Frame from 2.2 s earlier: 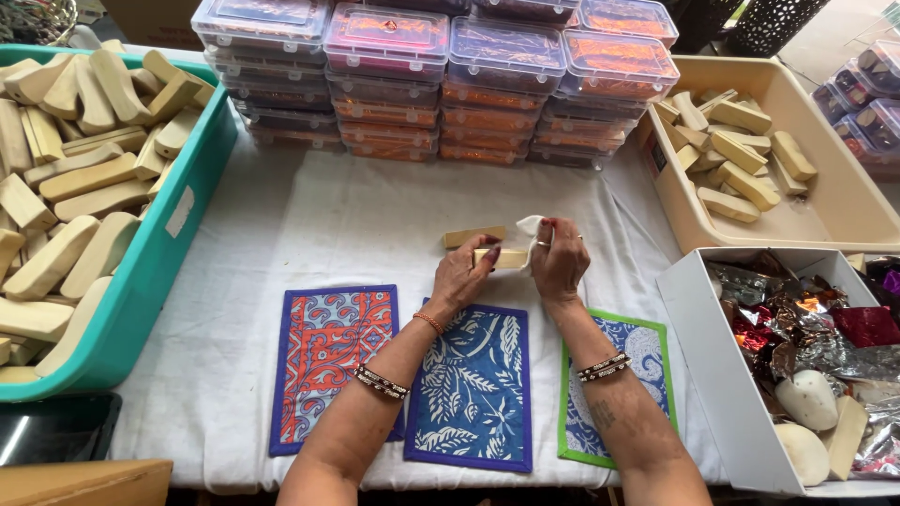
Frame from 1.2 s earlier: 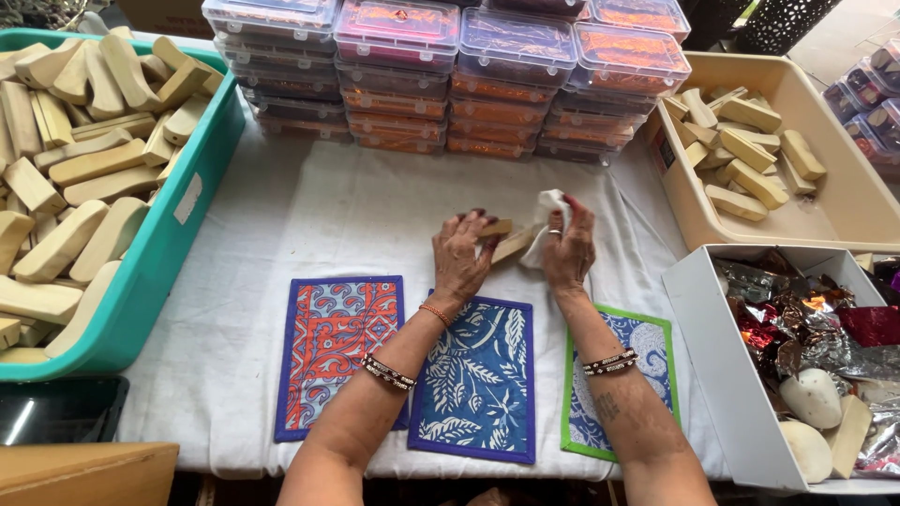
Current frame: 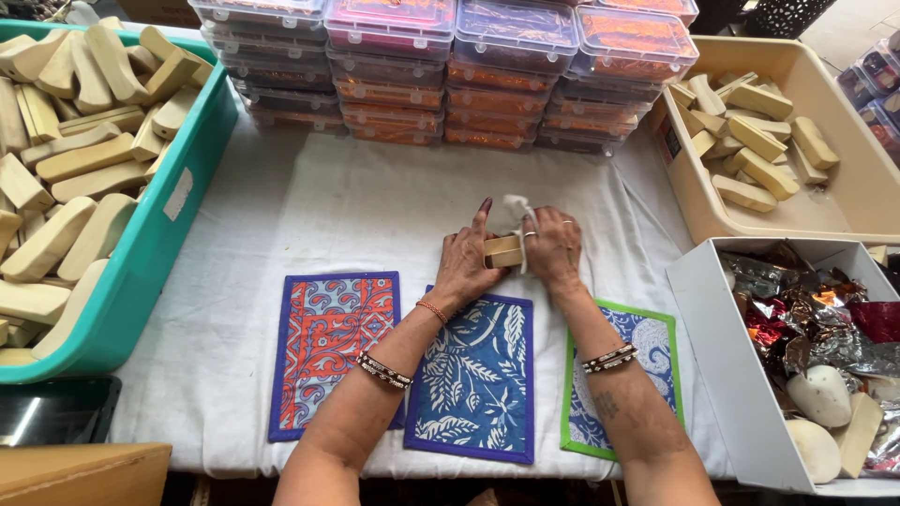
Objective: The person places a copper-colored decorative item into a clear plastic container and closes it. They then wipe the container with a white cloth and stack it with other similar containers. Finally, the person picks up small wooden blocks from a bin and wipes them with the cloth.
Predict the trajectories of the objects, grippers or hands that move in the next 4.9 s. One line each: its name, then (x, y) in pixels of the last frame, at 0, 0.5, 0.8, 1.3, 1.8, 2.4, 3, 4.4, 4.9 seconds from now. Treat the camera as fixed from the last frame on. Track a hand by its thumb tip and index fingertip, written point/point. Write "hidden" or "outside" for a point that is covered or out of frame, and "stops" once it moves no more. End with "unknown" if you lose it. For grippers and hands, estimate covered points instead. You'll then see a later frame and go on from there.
white cloth: (519, 215) (482, 229) (526, 215) (507, 236) (527, 225) (493, 221) (548, 207) (518, 227) (477, 230)
small wooden block: (503, 259) (506, 255) (507, 253) (467, 211) (493, 227) (505, 239) (517, 250) (499, 244) (500, 236)
small wooden block: (501, 245) (503, 241) (504, 239) (458, 206) (457, 204) (445, 212) stops
left hand: (507, 270)/(487, 198) (497, 263)/(480, 206) (501, 264)/(487, 197) (461, 231)/(441, 197) (491, 251)/(482, 234) (507, 251)/(509, 237) (504, 265)/(498, 242) (499, 260)/(491, 232) (488, 253)/(484, 240)
right hand: (527, 219)/(531, 216) (498, 232)/(502, 209) (535, 216)/(536, 208) (507, 237)/(512, 221) (523, 217)/(531, 217) (506, 233)/(505, 211) (558, 204)/(557, 196) (531, 217)/(535, 217) (507, 232)/(503, 217)

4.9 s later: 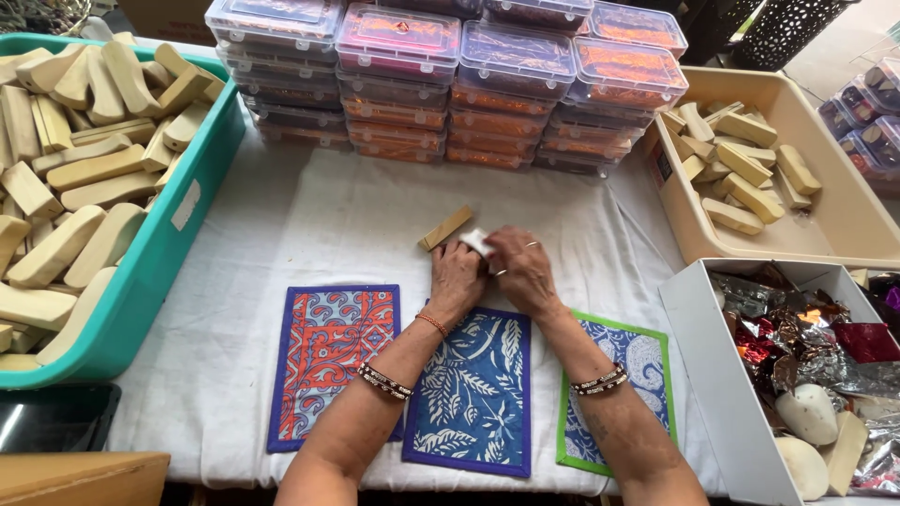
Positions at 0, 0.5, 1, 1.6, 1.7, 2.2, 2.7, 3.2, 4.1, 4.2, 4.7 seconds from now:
white cloth: (478, 243) (533, 225) (529, 238) (490, 237) (498, 228) (489, 235) (523, 229) (530, 220) (491, 250) (497, 242) (487, 243)
small wooden block: (446, 228) (446, 228) (453, 225) (484, 243) (490, 246) (493, 256) (500, 240) (463, 233) stops
left hand: (488, 266)/(484, 254) (485, 252)/(481, 236) (446, 245)/(438, 212) (495, 258)/(485, 212) (496, 259)/(488, 212) (499, 262)/(494, 241) (480, 254)/(489, 236) (502, 277)/(494, 261) (495, 274)/(488, 253) (498, 271)/(487, 254) (484, 256)/(483, 242)
right hand: (507, 246)/(504, 231) (535, 233)/(545, 219) (531, 246)/(538, 235) (492, 246)/(496, 230) (506, 236)/(513, 224) (509, 240)/(515, 224) (533, 226)/(538, 229) (534, 224)/(540, 222) (504, 244)/(509, 233) (509, 242)/(513, 232) (504, 246)/(505, 231)

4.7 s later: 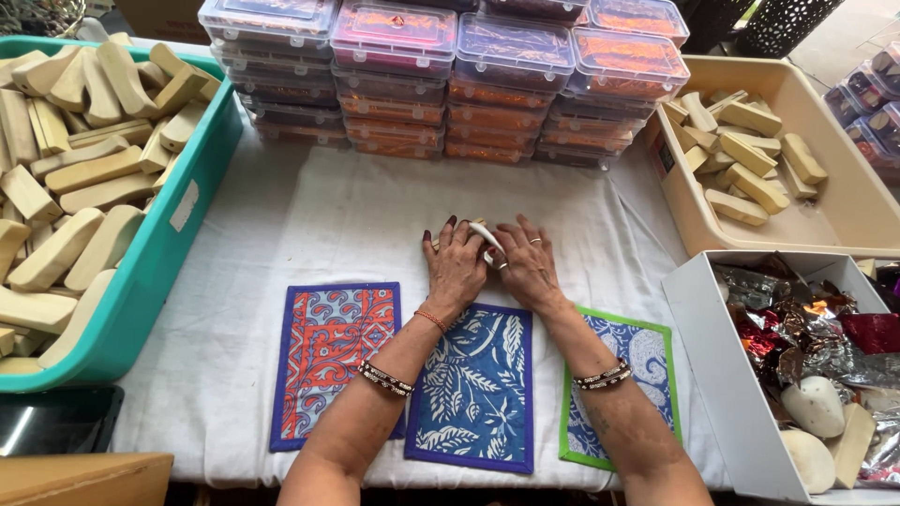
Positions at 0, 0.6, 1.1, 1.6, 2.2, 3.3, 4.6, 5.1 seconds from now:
white cloth: (487, 239) (511, 224) (535, 222) (516, 227) (499, 235) (538, 229) (574, 243) (574, 243)
small wooden block: hidden (502, 250) (508, 251) (503, 252) (498, 256) (497, 246) (495, 225) (521, 215)
small wooden block: (461, 232) (461, 232) (461, 232) (461, 232) (461, 232) (472, 230) (497, 263) (489, 265)
left hand: (484, 252)/(483, 237) (494, 269)/(486, 244) (499, 262)/(486, 249) (499, 270)/(486, 250) (499, 272)/(488, 250) (490, 260)/(477, 240) (507, 268)/(472, 207) (524, 284)/(499, 263)
right hand: (504, 242)/(505, 226) (520, 229)/(526, 224) (544, 222)/(549, 222) (525, 226)/(533, 224) (510, 232)/(517, 226) (524, 240)/(528, 212) (512, 232)/(511, 217) (528, 225)/(533, 214)

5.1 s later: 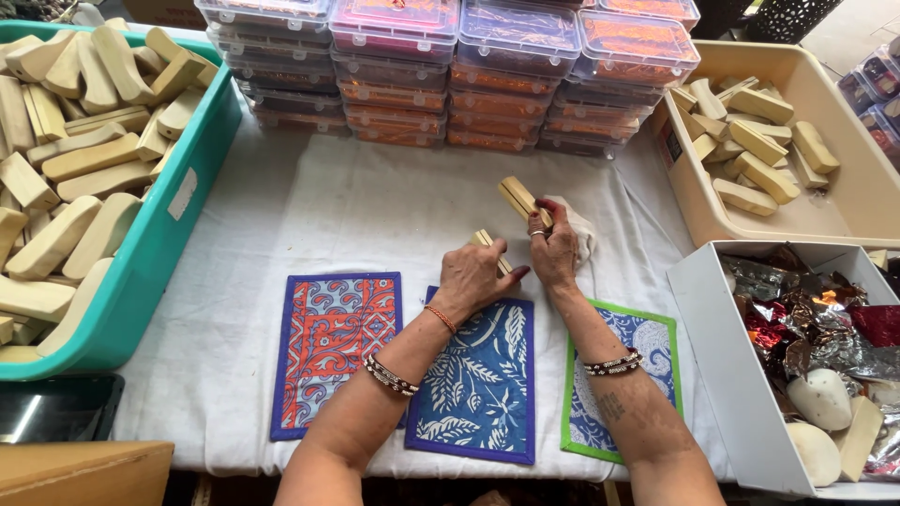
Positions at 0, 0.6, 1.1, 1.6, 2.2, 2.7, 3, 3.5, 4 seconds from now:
small wooden block: (525, 202) (507, 217) (491, 220) (497, 215) (505, 199) (511, 219) (514, 215) (501, 225) (502, 234)
small wooden block: (492, 253) (475, 228) (471, 232) (471, 221) (468, 199) (495, 218) (501, 218) stops
left hand: (527, 272)/(502, 251) (497, 240)/(467, 209) (494, 239)/(459, 199) (468, 240)/(464, 205) (472, 216)/(449, 181) (498, 239)/(495, 188) (498, 235)/(498, 190) (490, 237)/(492, 209) (495, 248)/(493, 216)
right hand: (531, 213)/(537, 201) (513, 231)/(524, 214) (502, 239)/(506, 221) (504, 232)/(513, 218) (509, 223)/(514, 208) (508, 246)/(506, 215) (500, 247)/(508, 217) (510, 223)/(503, 211) (522, 216)/(517, 211)

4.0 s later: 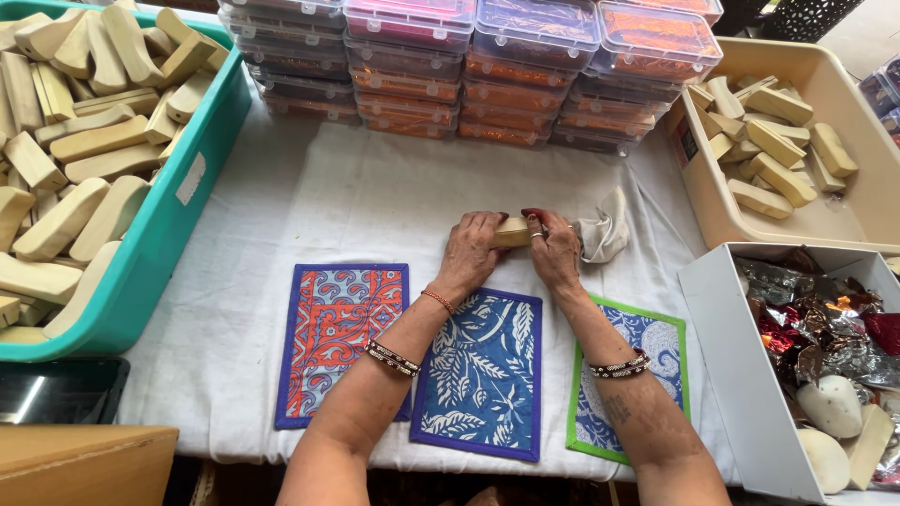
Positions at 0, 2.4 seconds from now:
right hand: (533, 216)/(528, 211) outside

